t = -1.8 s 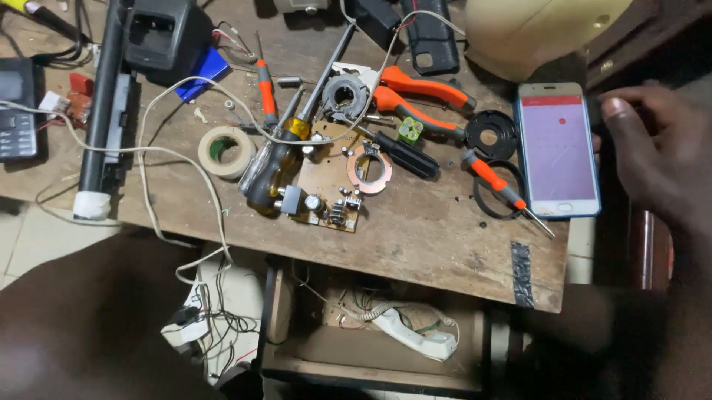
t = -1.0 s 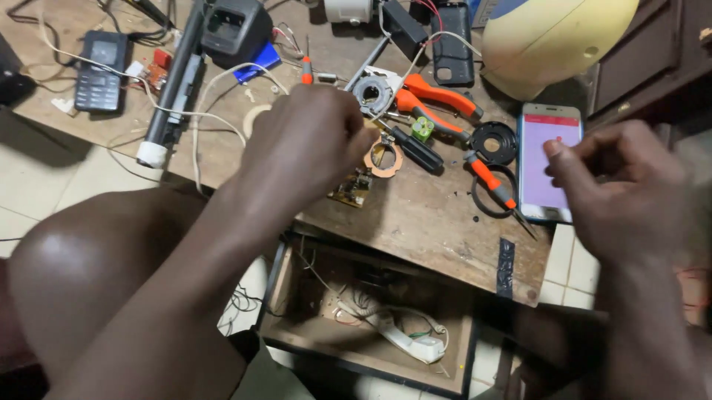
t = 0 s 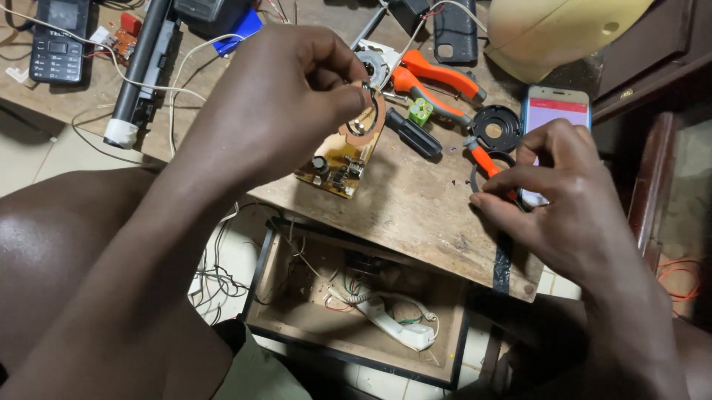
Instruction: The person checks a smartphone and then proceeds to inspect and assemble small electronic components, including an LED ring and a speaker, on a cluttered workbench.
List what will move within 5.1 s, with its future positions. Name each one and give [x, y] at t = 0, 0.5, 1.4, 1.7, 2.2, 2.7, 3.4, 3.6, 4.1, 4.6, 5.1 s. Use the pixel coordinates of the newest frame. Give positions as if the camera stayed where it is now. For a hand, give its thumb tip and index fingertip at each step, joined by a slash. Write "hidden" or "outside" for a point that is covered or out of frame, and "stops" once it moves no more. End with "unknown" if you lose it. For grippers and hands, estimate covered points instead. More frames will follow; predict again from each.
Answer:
LED ring circuit board: [362, 116] [391, 113] [463, 147] [419, 85] [422, 81] [420, 76] [440, 104] [449, 115] [458, 131] [467, 134] [452, 141]
round black perforated housing: [495, 129] [495, 129] [495, 129] [495, 129] [495, 129] [498, 127] [510, 126] [501, 130] [493, 137] [490, 140] [478, 148]
thin black plastic ring: [493, 180] [498, 154] [499, 148] [457, 211] [470, 187] stops
orange and grey precision screwdriver: [493, 171] [524, 136] [523, 141] [523, 144] [516, 155] [524, 149] [493, 173] stops
left hand: [363, 96]/[364, 105] [387, 96]/[387, 97] [456, 134]/[471, 115] [405, 77]/[416, 60] [405, 69]/[410, 52] [413, 67]/[408, 47] [455, 133]/[437, 69] [463, 146]/[442, 76] [470, 157]/[458, 105] [473, 155]/[462, 111] [476, 169]/[465, 92]
right hand: [476, 199]/[485, 183] [502, 164]/[506, 163] [522, 151]/[498, 148] [462, 183]/[455, 176] [505, 148]/[506, 135] [501, 149]/[498, 138] [549, 139]/[571, 123] [542, 143]/[560, 123] [532, 143]/[544, 126] [494, 152]/[511, 117] [500, 146]/[500, 123]

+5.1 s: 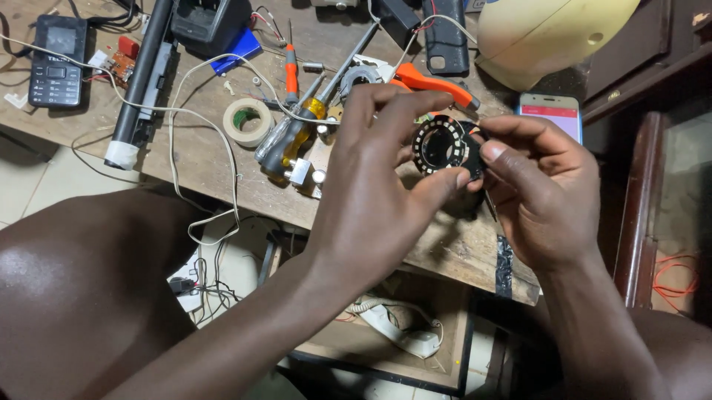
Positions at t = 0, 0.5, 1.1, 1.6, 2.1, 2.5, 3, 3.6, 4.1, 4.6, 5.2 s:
LED ring circuit board: [441, 146] [452, 161] [453, 161] [456, 172] [466, 163] [454, 145] stops
round black perforated housing: [465, 152] [458, 160] [457, 163] [453, 161] [460, 158] [447, 143] [451, 143] [449, 146] [447, 147] [449, 148] [453, 142]
left hand: [462, 175]/[447, 98] [467, 183]/[457, 115] [455, 142]/[428, 99] [430, 160]/[439, 138] [447, 172]/[442, 133] [434, 151]/[430, 117] [430, 139]/[445, 117] [429, 138]/[448, 112] [425, 136]/[449, 113] [426, 137]/[450, 114] [424, 137]/[443, 114]
right hand: [487, 149]/[486, 127] [487, 158]/[474, 139] [484, 154]/[477, 137] [480, 147]/[477, 132] [495, 134]/[488, 130] [442, 184]/[469, 115] [449, 177]/[477, 118] [450, 186]/[476, 122] [449, 186]/[475, 122] [446, 187]/[475, 124] [447, 183]/[483, 120]

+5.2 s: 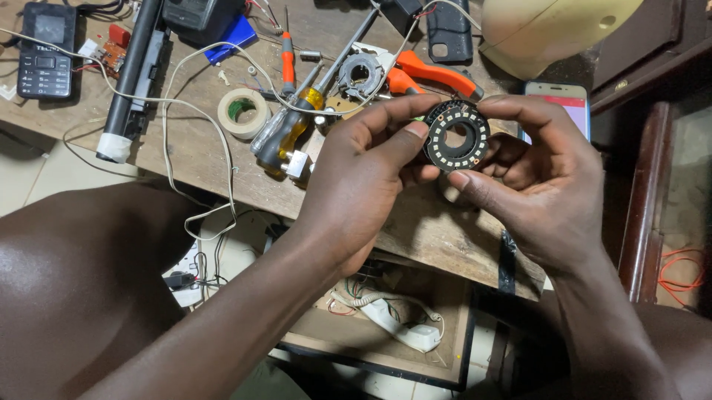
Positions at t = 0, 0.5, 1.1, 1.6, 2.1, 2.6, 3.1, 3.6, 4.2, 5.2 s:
LED ring circuit board: [457, 138] [468, 133] [469, 132] [463, 138] [506, 123] [512, 119] [469, 136] [466, 139] [465, 139] [471, 148]
left hand: [423, 129]/[444, 105] [428, 129]/[442, 97] [433, 131]/[445, 111] [435, 128]/[447, 107] [427, 125]/[447, 104] [425, 122]/[443, 103] [432, 126]/[447, 100] [434, 128]/[450, 102] stops
right hand: [447, 177]/[485, 110] [460, 169]/[493, 106] [471, 173]/[495, 104] [457, 180]/[488, 110] [507, 168]/[514, 96] [512, 163]/[518, 92] [470, 178]/[496, 103] [465, 182]/[493, 107] [465, 182]/[492, 110] [478, 192]/[495, 117]

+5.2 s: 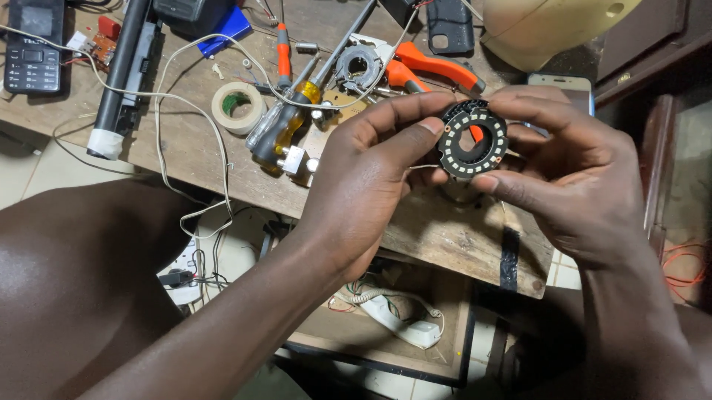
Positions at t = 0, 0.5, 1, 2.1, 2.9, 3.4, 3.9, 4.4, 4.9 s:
LED ring circuit board: [474, 142] [477, 137] [475, 137] [470, 145] [477, 149] [478, 148] [483, 142] [485, 141] [492, 144]
round black perforated housing: [469, 133] [468, 135] [468, 135] [465, 142] [471, 145] [473, 145] [474, 138] [477, 136] [481, 145]
left hand: [440, 125]/[458, 105] [439, 128]/[456, 108] [441, 128]/[456, 106] [452, 142]/[455, 112] [446, 135]/[457, 119] [447, 137]/[458, 120] [450, 140]/[454, 120] [463, 137]/[480, 121] [468, 144]/[481, 131]
right hand: [481, 187]/[499, 109] [485, 185]/[501, 102] [476, 179]/[504, 106] [494, 143]/[509, 120] [500, 127]/[513, 121] [503, 125]/[517, 126] [506, 118]/[521, 118] [505, 114]/[518, 118] [511, 110]/[517, 117]

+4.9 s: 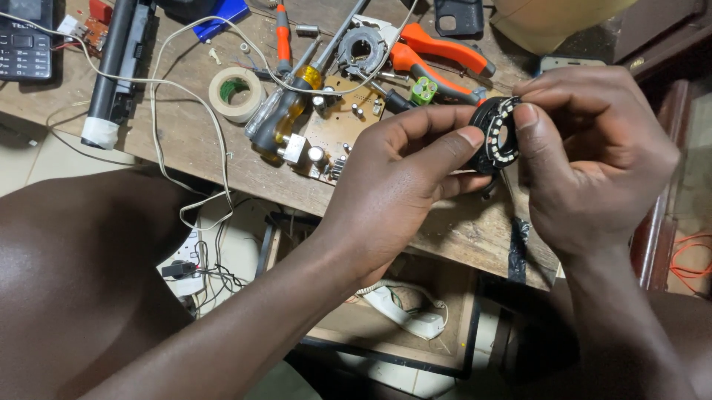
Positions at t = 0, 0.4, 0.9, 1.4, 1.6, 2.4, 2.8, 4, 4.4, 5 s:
LED ring circuit board: [504, 132] [503, 133] [502, 137] [500, 137] [497, 138] [494, 141] [494, 142] [482, 129] [474, 116] [473, 119]
round black perforated housing: [492, 133] [493, 132] [494, 134] [494, 134] [492, 135] [489, 134] [489, 135] [478, 124] [472, 116] [470, 119]
left hand: [478, 132]/[491, 118] [482, 136]/[492, 122] [480, 137]/[492, 110] [474, 132]/[493, 109] [472, 131]/[490, 106] [466, 128]/[489, 105] [464, 127]/[488, 108] [459, 113]/[475, 97] [447, 114]/[460, 85] [444, 113]/[464, 81]
right hand: [524, 95]/[531, 103] [533, 96]/[532, 105] [529, 99]/[528, 108] [523, 101]/[530, 106] [522, 103]/[528, 109] [520, 107]/[528, 112] [521, 111]/[527, 112] [472, 153]/[504, 96] [496, 146]/[518, 88] [503, 143]/[522, 103]

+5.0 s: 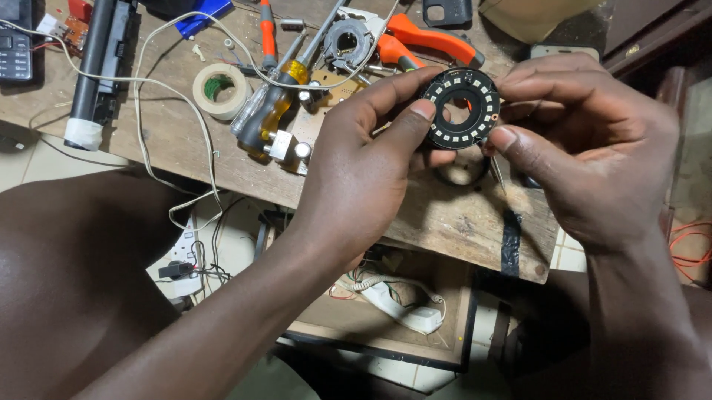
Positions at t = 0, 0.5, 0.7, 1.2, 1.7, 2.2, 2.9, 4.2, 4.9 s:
LED ring circuit board: [462, 109] [455, 115] [452, 112] [449, 111] [453, 113] [454, 117] [458, 118] [464, 119] [474, 119]
left hand: [430, 103]/[451, 71] [439, 113]/[452, 75] [437, 110]/[451, 75] [427, 105]/[446, 73] [438, 109]/[445, 71] [457, 124]/[447, 78] [452, 125]/[452, 80] [459, 135]/[455, 69] [454, 110]/[462, 67]
right hand: [492, 133]/[511, 92] [487, 141]/[510, 97] [481, 151]/[510, 95] [474, 153]/[508, 94] [450, 160]/[492, 86] [455, 162]/[486, 82] [456, 165]/[484, 86] [464, 163]/[489, 85] [463, 160]/[506, 81]

